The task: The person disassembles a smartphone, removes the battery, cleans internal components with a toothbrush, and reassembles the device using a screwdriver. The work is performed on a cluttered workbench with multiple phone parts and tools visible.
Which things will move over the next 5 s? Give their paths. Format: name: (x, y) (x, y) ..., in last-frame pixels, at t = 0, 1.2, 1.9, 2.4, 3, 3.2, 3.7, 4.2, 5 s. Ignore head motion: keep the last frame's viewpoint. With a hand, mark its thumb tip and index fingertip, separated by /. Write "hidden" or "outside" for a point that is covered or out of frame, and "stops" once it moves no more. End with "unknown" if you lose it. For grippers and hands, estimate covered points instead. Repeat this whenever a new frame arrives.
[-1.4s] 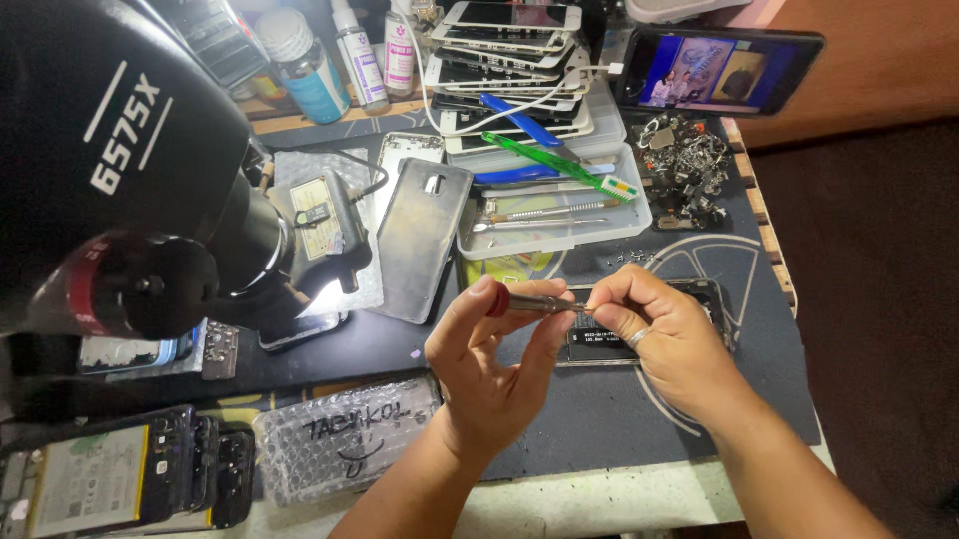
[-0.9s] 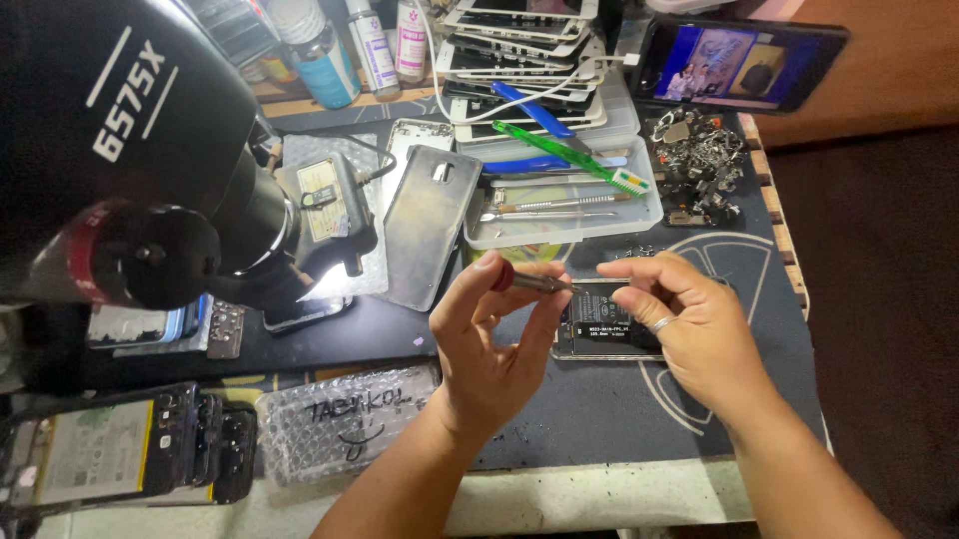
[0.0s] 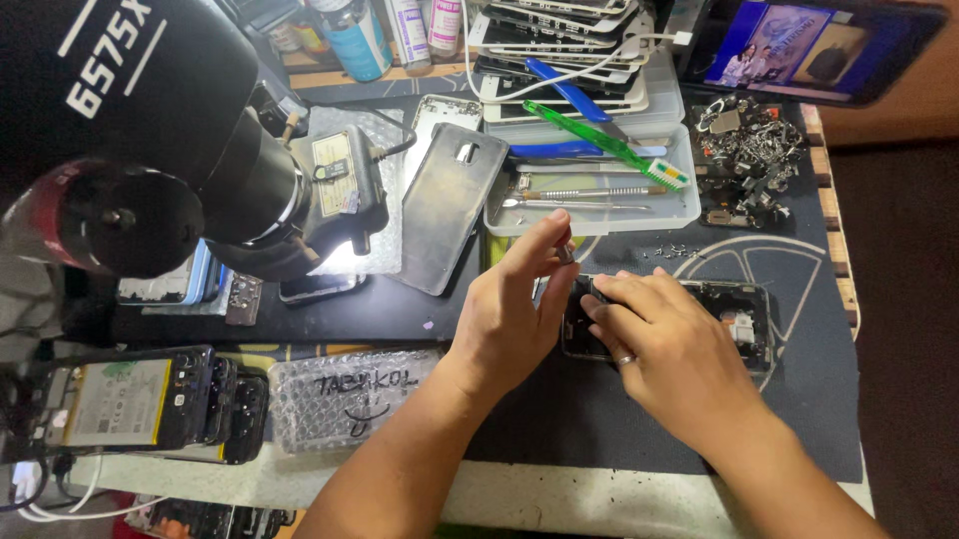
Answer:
red-capped precision screwdriver: (565, 249) (575, 233) (579, 233) (578, 240) (587, 240) (578, 236) (579, 238) (575, 254) (577, 238)
left hand: (572, 268)/(549, 227) (579, 246)/(574, 200) (580, 253)/(591, 208) (590, 255)/(578, 201) (586, 266)/(590, 213) (586, 253)/(589, 204) (579, 260)/(586, 211) (590, 265)/(589, 209) (580, 260)/(584, 206)
right hand: (595, 331)/(588, 301) (580, 338)/(586, 304) stops

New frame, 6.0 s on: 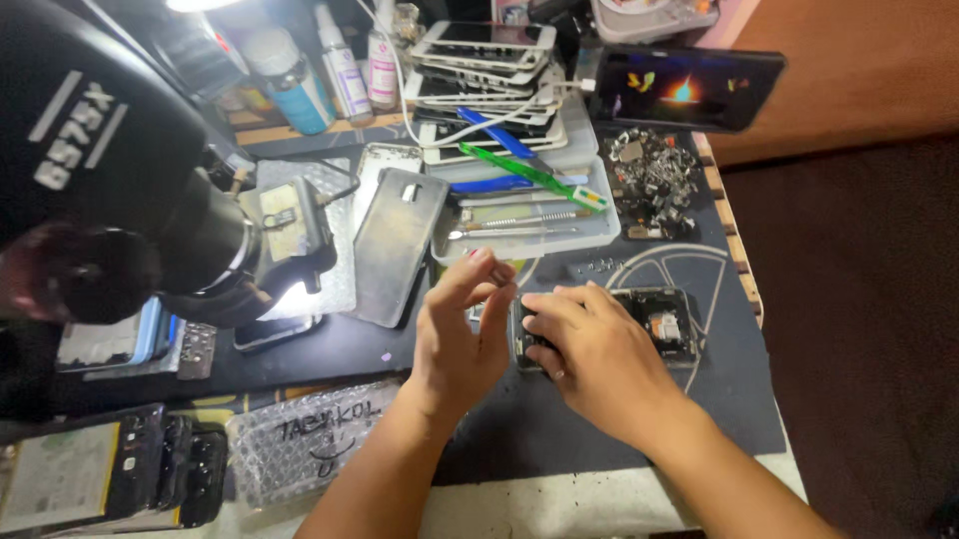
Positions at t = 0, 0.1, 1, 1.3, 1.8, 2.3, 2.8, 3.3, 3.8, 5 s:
red-capped precision screwdriver: (496, 275) (498, 283) (520, 275) (521, 271) (521, 272) (518, 269) (520, 270) (516, 276) (479, 312) (484, 314)
left hand: (509, 284)/(486, 253) (510, 296)/(487, 266) (524, 309)/(518, 271) (527, 308)/(521, 268) (525, 305)/(519, 269) (525, 306)/(517, 268) (527, 305)/(521, 267) (526, 313)/(517, 274) (512, 322)/(435, 310) (515, 325)/(440, 310)
right hand: (536, 352)/(531, 319) (539, 354)/(536, 318) (632, 264)/(631, 253) (600, 268)/(591, 261) (601, 273)/(609, 264) (635, 260)/(641, 255) (598, 274)/(602, 265) (608, 270)/(618, 266) (589, 304)/(590, 308) (576, 318)/(574, 324)

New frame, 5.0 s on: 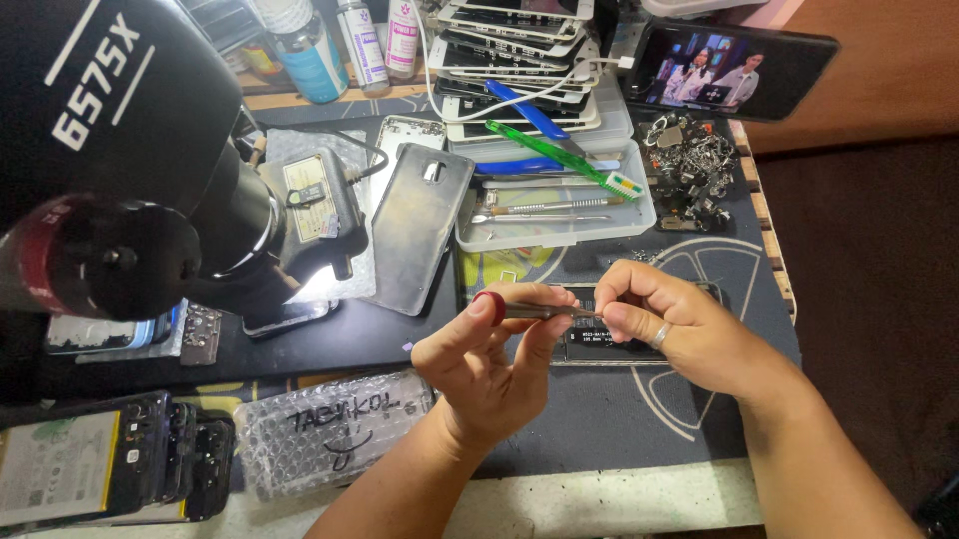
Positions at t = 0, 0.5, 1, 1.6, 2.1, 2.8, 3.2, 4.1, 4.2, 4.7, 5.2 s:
red-capped precision screwdriver: (529, 310) (528, 311) (531, 321) (536, 315) (549, 313) (561, 319) (559, 316) (566, 315) (563, 315) (538, 288) (558, 296)
left hand: (557, 321)/(487, 305) (558, 323)/(487, 307) (560, 326)/(487, 318) (561, 324)/(492, 307) (579, 321)/(520, 296) (581, 323)/(539, 313) (579, 320)/(537, 307) (584, 318)/(550, 310) (580, 319)/(544, 312) (551, 297)/(532, 261) (564, 311)/(558, 283)
right hand: (608, 313)/(604, 320) (612, 319)/(611, 318) (611, 321)/(625, 316) (610, 325)/(619, 314) (602, 319)/(610, 305) (597, 319)/(604, 303) (596, 328)/(603, 304) (593, 330)/(604, 301) (598, 327)/(611, 297) (601, 359)/(574, 326) (630, 384)/(563, 350)

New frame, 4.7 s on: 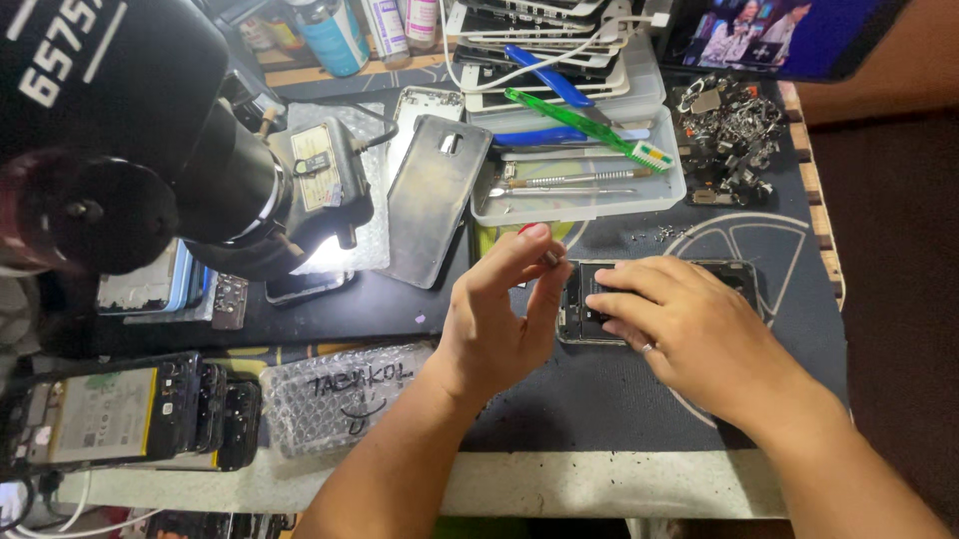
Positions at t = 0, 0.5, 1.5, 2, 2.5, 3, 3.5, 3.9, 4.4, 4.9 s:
red-capped precision screwdriver: (547, 256) (567, 264) (591, 281) (599, 290) (600, 302) (601, 314) (601, 308) (600, 303) (591, 307) (589, 306)
left hand: (563, 267)/(537, 227) (577, 280)/(563, 248) (585, 310)/(600, 279) (597, 318)/(613, 293) (598, 330)/(604, 301) (603, 329)/(605, 315) (594, 342)/(594, 306) (593, 330)/(594, 311) (594, 320)/(592, 321) (596, 320)/(590, 320)
right hand: (621, 333)/(593, 298) (654, 360)/(582, 324) (623, 350)/(591, 322) (625, 349)/(596, 320) (638, 354)/(606, 333) (635, 347)/(601, 323) (633, 349)/(611, 333) (625, 345)/(591, 319) (638, 338)/(605, 317) (631, 354)/(587, 302)

